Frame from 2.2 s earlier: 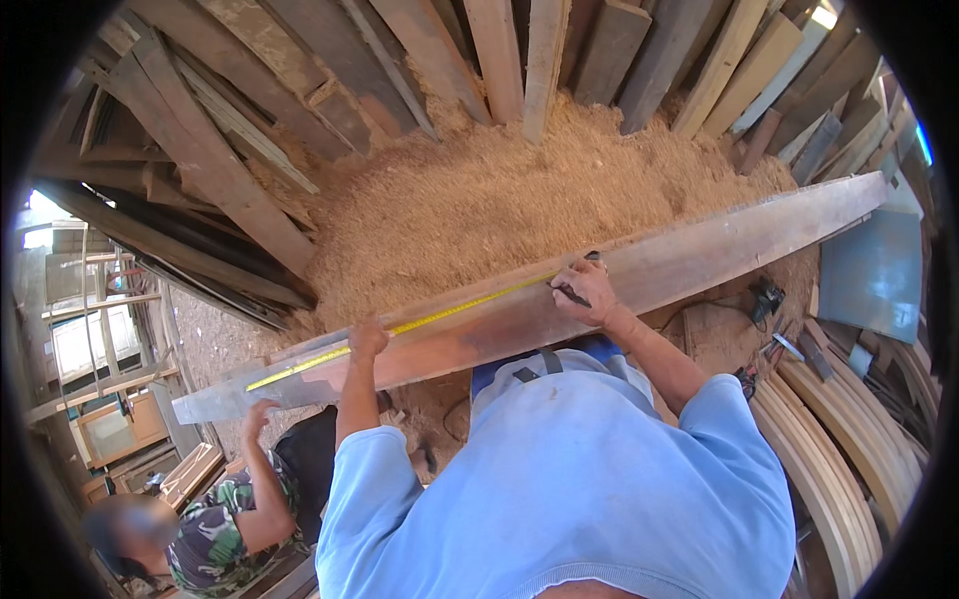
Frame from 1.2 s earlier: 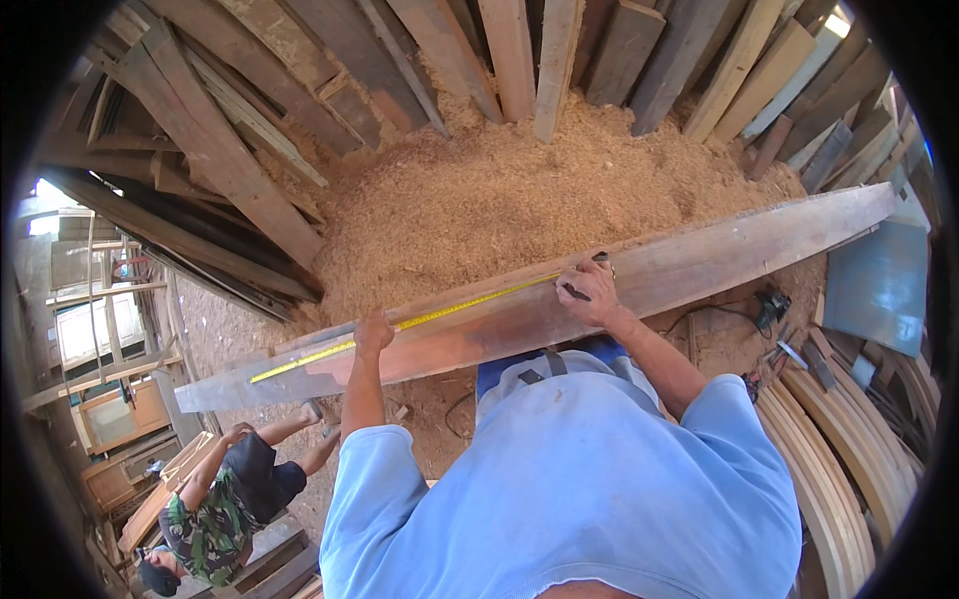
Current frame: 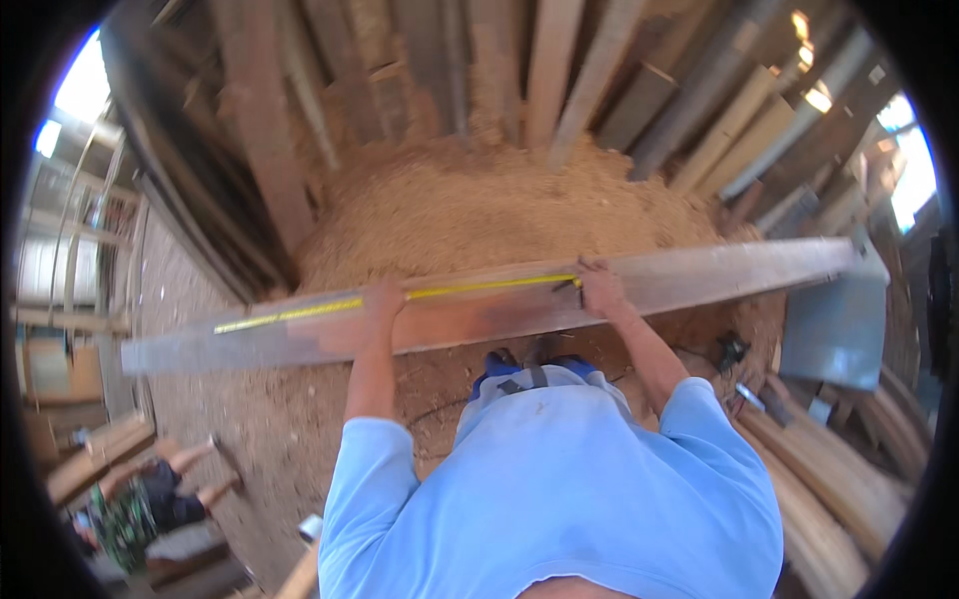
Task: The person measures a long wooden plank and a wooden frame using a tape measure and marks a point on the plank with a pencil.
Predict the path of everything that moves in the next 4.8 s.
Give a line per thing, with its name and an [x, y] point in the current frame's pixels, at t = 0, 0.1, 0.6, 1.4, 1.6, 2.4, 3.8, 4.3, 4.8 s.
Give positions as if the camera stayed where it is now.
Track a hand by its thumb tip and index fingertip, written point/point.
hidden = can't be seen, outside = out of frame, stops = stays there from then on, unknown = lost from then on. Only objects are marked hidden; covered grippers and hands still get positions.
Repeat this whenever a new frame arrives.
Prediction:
yellow tape measure: [575, 280] [581, 311] [603, 374] [760, 334] [748, 310] [738, 275] [724, 278] [776, 270] [786, 268]
left hand: [402, 292]/[395, 280] [411, 292]/[405, 280] [552, 355]/[554, 333] [754, 305]/[741, 281] [673, 330]/[661, 285] [649, 319]/[631, 285] [625, 310]/[609, 289] [617, 306]/[598, 292] [612, 306]/[592, 291]
right hand: [591, 293]/[579, 271] [587, 319]/[575, 295] [600, 380]/[596, 365] [737, 346]/[733, 334] [744, 320]/[737, 307] [737, 285]/[728, 278] [731, 282]/[721, 272] [775, 277]/[769, 267] [785, 269]/[784, 269]

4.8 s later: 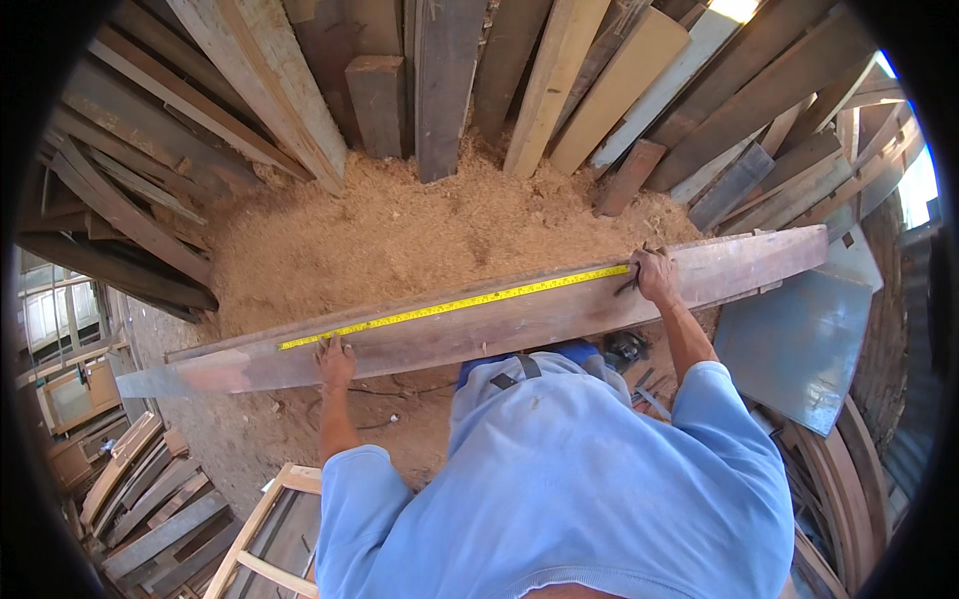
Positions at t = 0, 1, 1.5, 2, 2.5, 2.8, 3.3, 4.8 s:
yellow tape measure: [632, 268] [629, 266] [674, 257] [669, 258] [668, 257] [676, 255] [684, 255] [669, 259]
dark pencil: hidden hidden [682, 238] [681, 245] [674, 279] [685, 272] [677, 270] [675, 248]
left hand: [348, 348]/[333, 333] [520, 324]/[504, 289] [505, 323]/[493, 292] [497, 322]/[482, 294] stops
right hand: [638, 266]/[637, 265] [635, 267]/[633, 259] [675, 260]/[673, 252] [673, 265]/[673, 254] [672, 260]/[679, 247] [677, 263]/[676, 255] [671, 272]/[668, 266] [670, 275]/[672, 248]

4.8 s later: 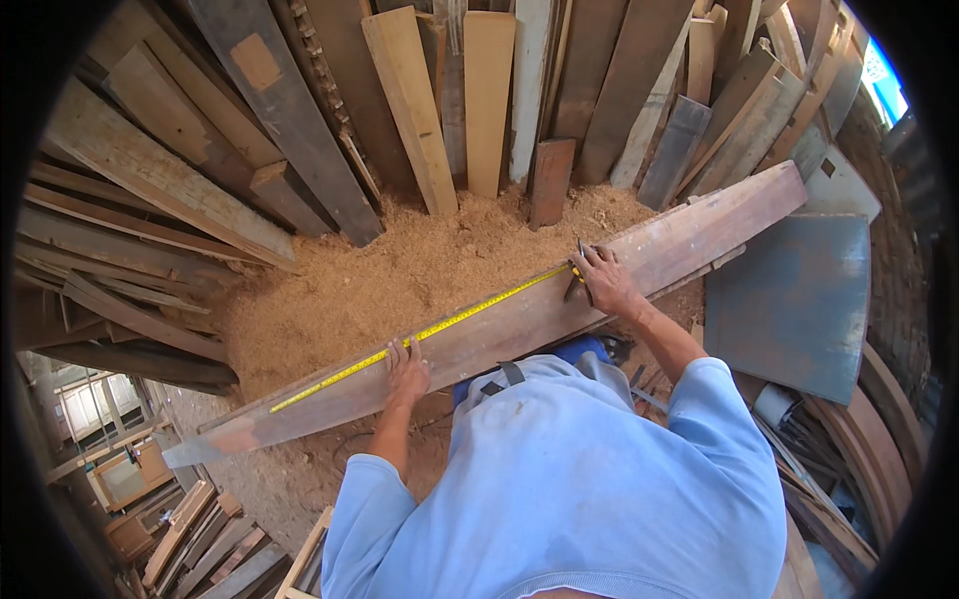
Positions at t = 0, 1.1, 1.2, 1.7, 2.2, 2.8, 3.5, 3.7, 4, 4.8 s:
yellow tape measure: [577, 267] [547, 326] [551, 335] [538, 340] [527, 340] [605, 298] [522, 305] stops
dark pencil: [581, 253] hidden hidden hidden hidden hidden [661, 275] stops
right hand: [583, 282]/[576, 254] [555, 315]/[553, 317] [558, 319]/[556, 321] [663, 273]/[659, 285] [687, 241]/[683, 249] [706, 234]/[700, 242] [650, 273]/[673, 256] [643, 274]/[670, 254] stops

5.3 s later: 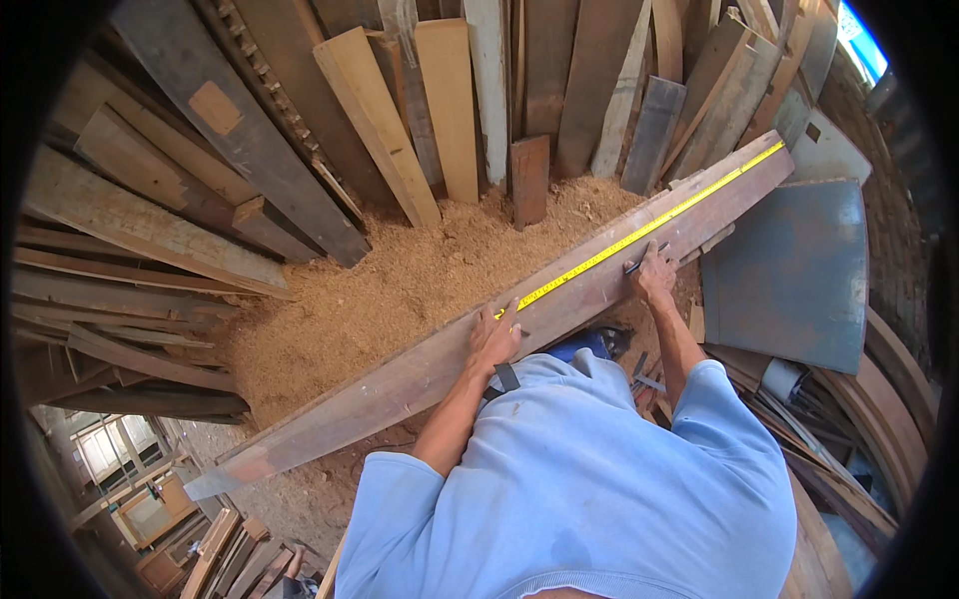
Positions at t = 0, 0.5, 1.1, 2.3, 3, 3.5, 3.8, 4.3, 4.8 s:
yellow tape measure: [499, 316] [472, 326] stops
left hand: [518, 330]/[513, 300] [494, 338]/[487, 310] stops

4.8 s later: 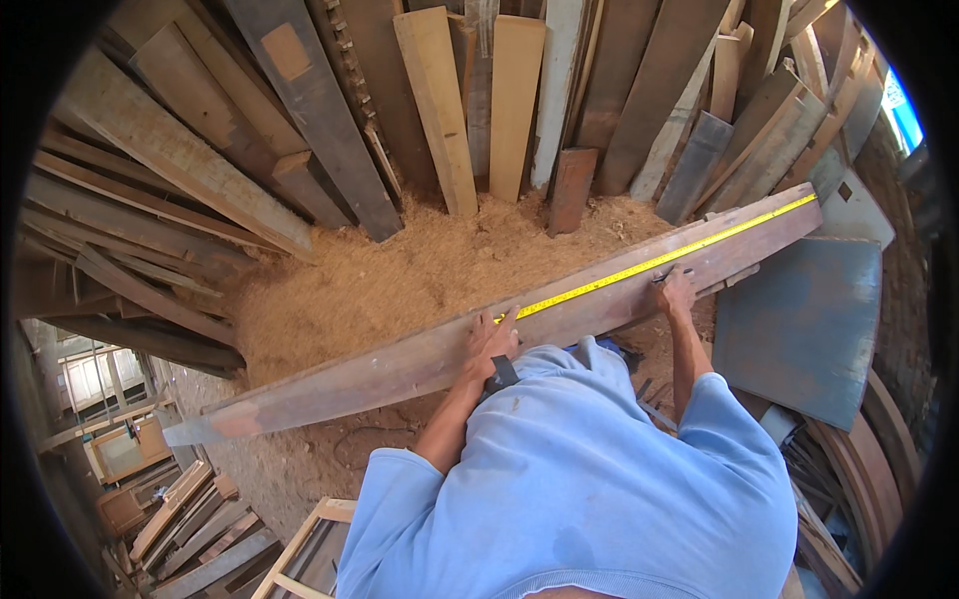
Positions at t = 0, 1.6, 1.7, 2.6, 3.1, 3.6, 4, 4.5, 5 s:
yellow tape measure: [499, 319] [540, 325] [536, 326] [349, 394] [410, 387] [368, 393] [295, 418] [306, 419] [273, 421]
left hand: [515, 337]/[513, 309] [546, 336]/[546, 312] [543, 336]/[542, 313] [344, 388]/[347, 383] [295, 429]/[297, 425] [269, 415]/[272, 412] [265, 416]/[270, 414] [229, 431]/[232, 428] [241, 424]/[243, 420]
right hand: [656, 274]/[676, 270] [665, 252]/[651, 251] [652, 251]/[638, 251] [345, 410]/[339, 388] [418, 388]/[410, 376] [377, 395]/[370, 385] [288, 431]/[290, 416] [319, 421]/[323, 406] [260, 437]/[263, 426]

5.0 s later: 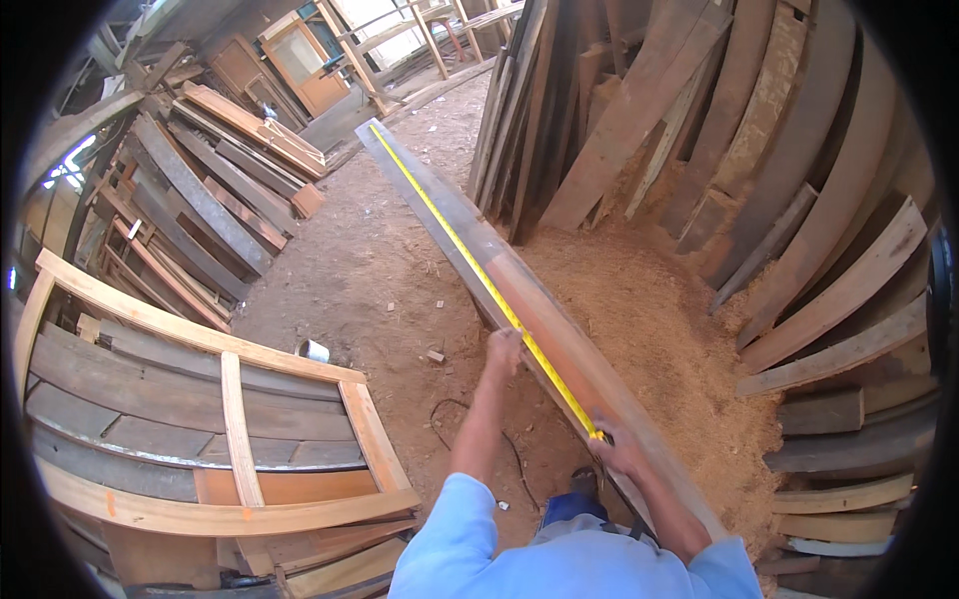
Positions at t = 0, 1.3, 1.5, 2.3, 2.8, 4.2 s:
yellow tape measure: [599, 436] [657, 459] [656, 465] [696, 508] [690, 518] [692, 524]
dark pencil: hidden [676, 443] [680, 449] [715, 499] [671, 495] [642, 460]
left hand: [520, 328]/[525, 329] [655, 446]/[657, 444] [651, 448]/[653, 448] [667, 466]/[671, 466] [668, 471]/[673, 468] [671, 482]/[676, 479]
right hand: [590, 444]/[594, 429] [649, 472]/[667, 448] [650, 476]/[671, 454] [690, 519]/[706, 502] [655, 501]/[674, 493] [638, 446]/[643, 441]

